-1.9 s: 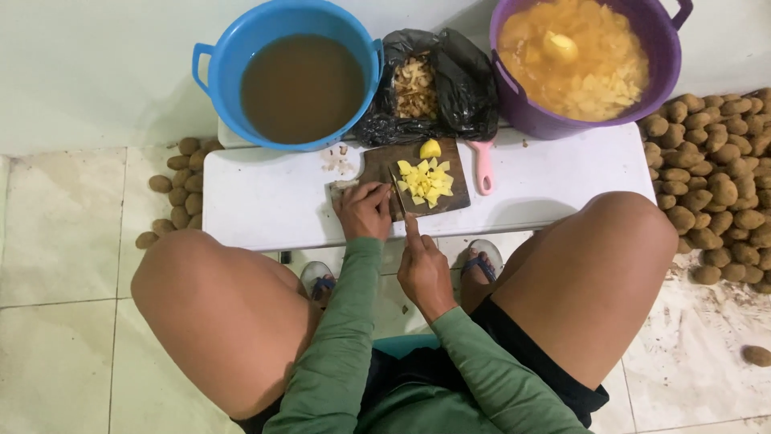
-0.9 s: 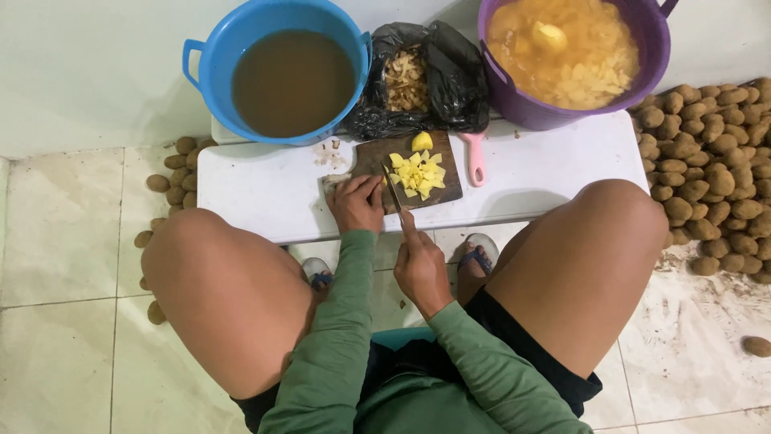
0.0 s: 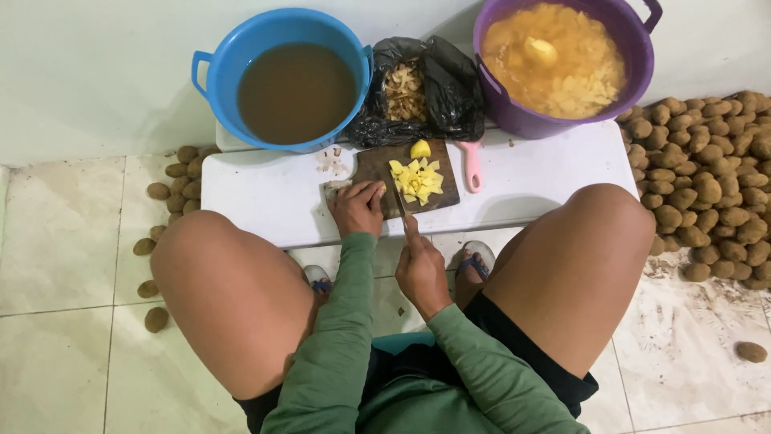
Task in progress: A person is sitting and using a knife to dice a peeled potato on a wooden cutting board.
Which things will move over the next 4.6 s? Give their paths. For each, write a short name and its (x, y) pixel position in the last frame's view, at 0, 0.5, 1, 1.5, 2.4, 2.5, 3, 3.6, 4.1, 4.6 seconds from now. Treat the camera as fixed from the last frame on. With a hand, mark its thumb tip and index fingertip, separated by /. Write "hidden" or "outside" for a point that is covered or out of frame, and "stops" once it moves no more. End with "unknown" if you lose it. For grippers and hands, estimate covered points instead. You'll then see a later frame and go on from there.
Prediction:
right hand: (410, 249)/(411, 216) (405, 251)/(404, 217) (402, 242)/(400, 211) (404, 250)/(402, 218) (406, 249)/(406, 216) (406, 251)/(405, 217) (402, 250)/(400, 218) (404, 245)/(405, 215) (402, 252)/(401, 219) (395, 244)/(394, 211)

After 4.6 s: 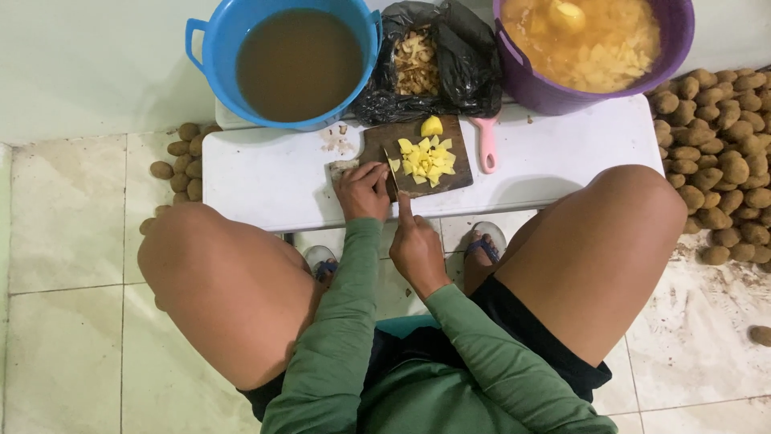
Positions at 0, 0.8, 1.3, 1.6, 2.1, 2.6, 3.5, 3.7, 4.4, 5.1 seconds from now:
right hand: (404, 228)/(403, 193) (410, 233)/(411, 198) (408, 225)/(405, 192) (417, 234)/(418, 199) (412, 235)/(409, 202) (407, 226)/(405, 194) (411, 234)/(409, 200) (410, 234)/(408, 199) (414, 228)/(412, 195) (408, 233)/(406, 200)

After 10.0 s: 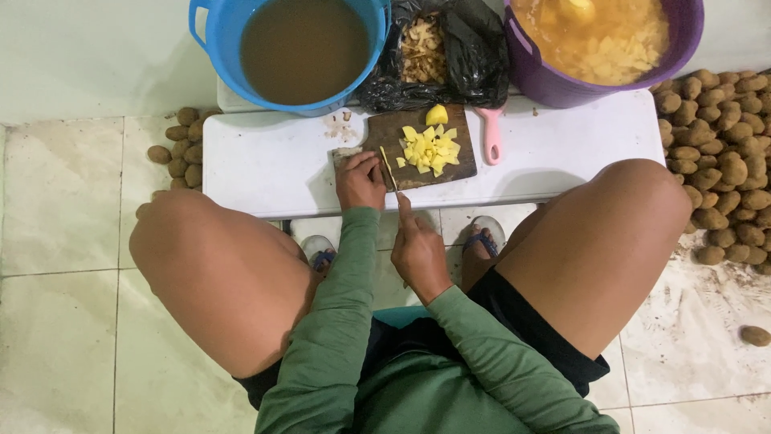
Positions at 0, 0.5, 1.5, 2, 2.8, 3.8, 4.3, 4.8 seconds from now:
kitchen knife: (394, 183) (401, 181) (413, 181) (432, 200) (435, 205) (418, 184) (428, 197) (429, 197)
peeled potato wedge: (435, 116) (435, 116) (435, 116) (435, 116) (435, 116) (435, 116) (433, 119) (388, 115)
left hand: (374, 163)/(376, 159) (375, 164)/(377, 160) (385, 159)/(380, 153) (416, 164)/(376, 127) (406, 128)/(406, 127) (389, 144)/(383, 130) (429, 124)/(429, 114) (388, 119)/(393, 104)
right hand: (406, 230)/(401, 195) (411, 224)/(408, 191) (424, 214)/(416, 183) (452, 234)/(432, 220) (450, 233)/(451, 203) (431, 223)/(431, 189) (441, 225)/(438, 194) (441, 227)/(438, 193)

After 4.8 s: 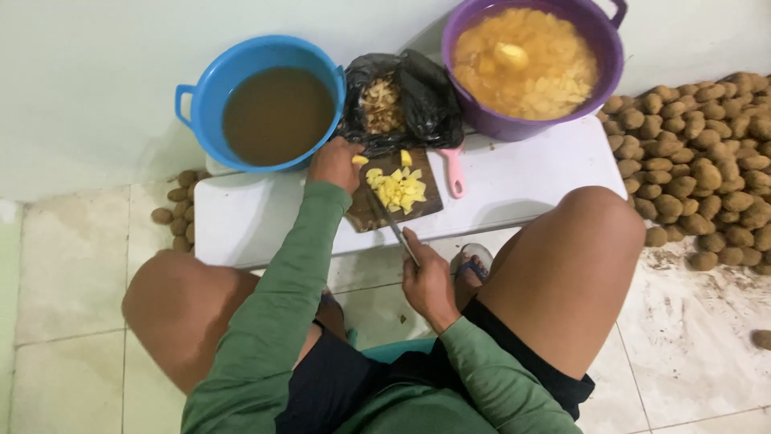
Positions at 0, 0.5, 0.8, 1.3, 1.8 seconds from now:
kitchen knife: (398, 231) (391, 231) (388, 229) (388, 222) (378, 216)
peeled potato wedge: (359, 160) (345, 197) (351, 194) (357, 195) (363, 199)
left hand: (359, 164)/(362, 150) (346, 209)/(353, 187) (353, 197)/(355, 188) (363, 201)/(363, 189) (363, 207)/(365, 196)
right hand: (411, 258)/(406, 228) (405, 258)/(400, 228) (404, 259)/(399, 229) (403, 257)/(401, 223) (391, 256)/(389, 221)

